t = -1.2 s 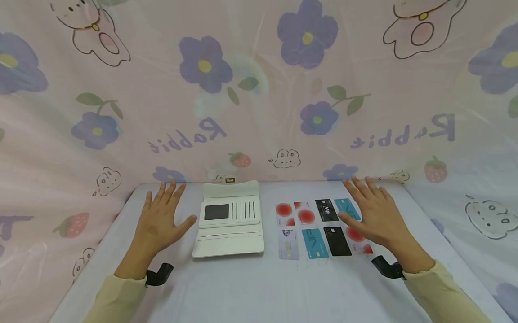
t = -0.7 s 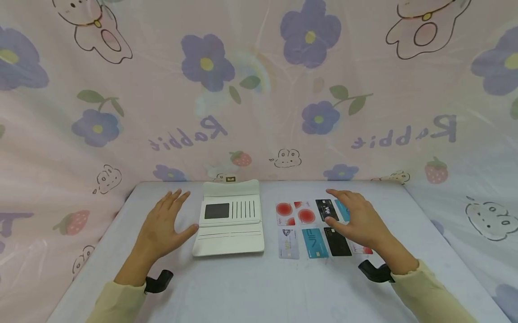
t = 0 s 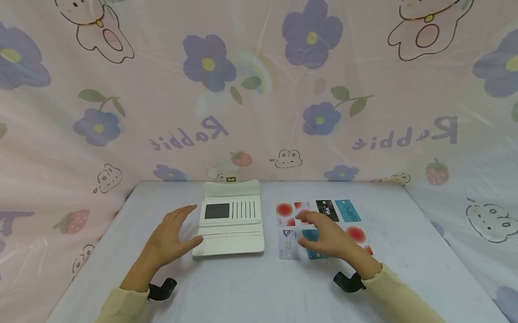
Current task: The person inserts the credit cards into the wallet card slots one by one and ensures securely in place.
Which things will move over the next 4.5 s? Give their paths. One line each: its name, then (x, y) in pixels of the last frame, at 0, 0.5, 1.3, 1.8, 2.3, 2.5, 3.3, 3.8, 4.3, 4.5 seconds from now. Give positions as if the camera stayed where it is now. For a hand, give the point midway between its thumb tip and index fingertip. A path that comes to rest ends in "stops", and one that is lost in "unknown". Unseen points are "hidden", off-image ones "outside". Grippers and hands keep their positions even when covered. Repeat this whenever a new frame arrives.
left hand: (200, 223) (201, 229) (204, 230) stops
right hand: (300, 231) (290, 239) (288, 242) (288, 243) (287, 243) (287, 243) (289, 236) (289, 232) (288, 230) (286, 228)

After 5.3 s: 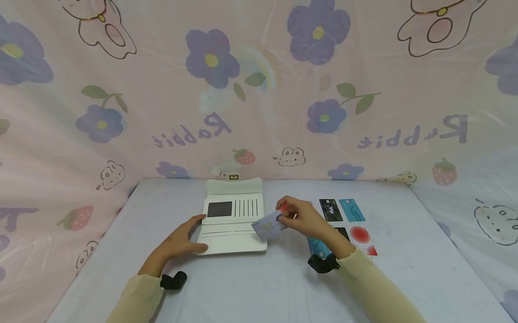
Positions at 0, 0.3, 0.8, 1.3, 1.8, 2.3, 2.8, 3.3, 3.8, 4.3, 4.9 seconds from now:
lavender credit card: (270, 225) (261, 219) (250, 215) (240, 216) (234, 213) (227, 214) (223, 216) (222, 217) stops
right hand: (280, 216) (272, 212) (261, 212) (250, 215) (245, 217) (238, 216) (234, 218) stops

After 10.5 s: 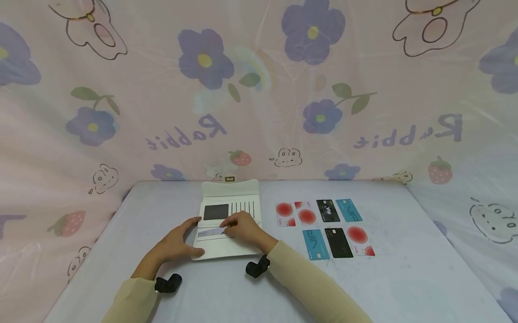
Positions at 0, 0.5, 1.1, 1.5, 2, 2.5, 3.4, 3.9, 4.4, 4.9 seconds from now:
right hand: (224, 231) (224, 233) (224, 234) (225, 233) (226, 227) (240, 217) (271, 205) (279, 211) (282, 214) (281, 215)

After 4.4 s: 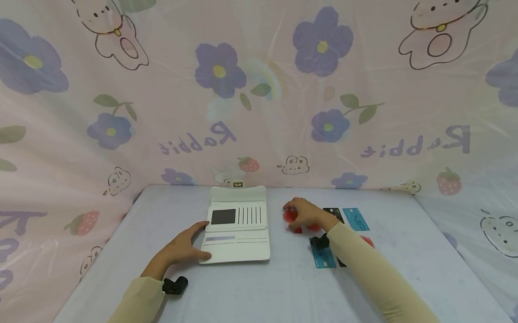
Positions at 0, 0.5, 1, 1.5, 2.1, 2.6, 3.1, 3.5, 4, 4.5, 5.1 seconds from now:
white card with red circle: (292, 221) (292, 221) (292, 220) (290, 219) (293, 219) (292, 221) (293, 220) (288, 217) (281, 215) (273, 215) (261, 218)
right hand: (288, 220) (288, 222) (288, 222) (287, 219) (291, 211) (291, 211) (291, 210) (290, 206) (287, 205) (283, 206) (270, 212)

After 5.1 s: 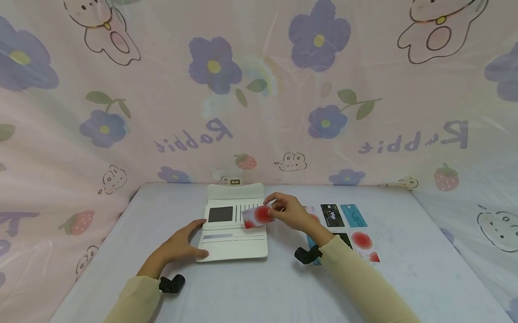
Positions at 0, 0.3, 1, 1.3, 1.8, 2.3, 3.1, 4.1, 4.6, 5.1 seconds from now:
white card with red circle: (258, 216) (249, 218) (230, 219) (225, 221) (224, 224) stops
right hand: (268, 210) (261, 214) (241, 220) (238, 222) (236, 223) (236, 224) (233, 226) stops

